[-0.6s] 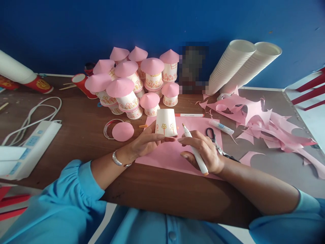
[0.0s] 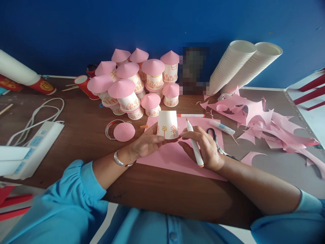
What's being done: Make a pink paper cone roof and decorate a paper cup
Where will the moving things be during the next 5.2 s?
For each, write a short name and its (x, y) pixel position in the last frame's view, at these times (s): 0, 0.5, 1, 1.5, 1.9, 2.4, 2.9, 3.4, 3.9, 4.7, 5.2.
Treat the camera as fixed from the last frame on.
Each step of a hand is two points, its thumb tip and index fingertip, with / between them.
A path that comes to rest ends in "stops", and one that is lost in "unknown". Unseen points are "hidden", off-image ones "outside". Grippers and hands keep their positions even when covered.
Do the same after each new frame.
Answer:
white marker with orange end: (194, 143) (194, 147) (195, 150) (200, 156) (197, 157) (197, 161) (199, 162) (198, 161) stops
left hand: (166, 138)/(175, 126) (170, 143)/(177, 129) (172, 146)/(177, 129) (168, 137)/(175, 130) (168, 139)/(177, 132) (171, 144)/(176, 133) (172, 144)/(176, 134) (172, 145)/(176, 134) (172, 145)/(177, 135) (173, 145)/(178, 136) (171, 144)/(176, 134)
right hand: (181, 142)/(179, 134) (184, 141)/(178, 139) (182, 145)/(178, 143) (190, 163)/(175, 140) (185, 159)/(173, 143) (184, 162)/(173, 148) (183, 155)/(181, 153) (183, 154)/(181, 152) (182, 153)/(180, 152) (181, 153)/(179, 153) (183, 150)/(180, 149)

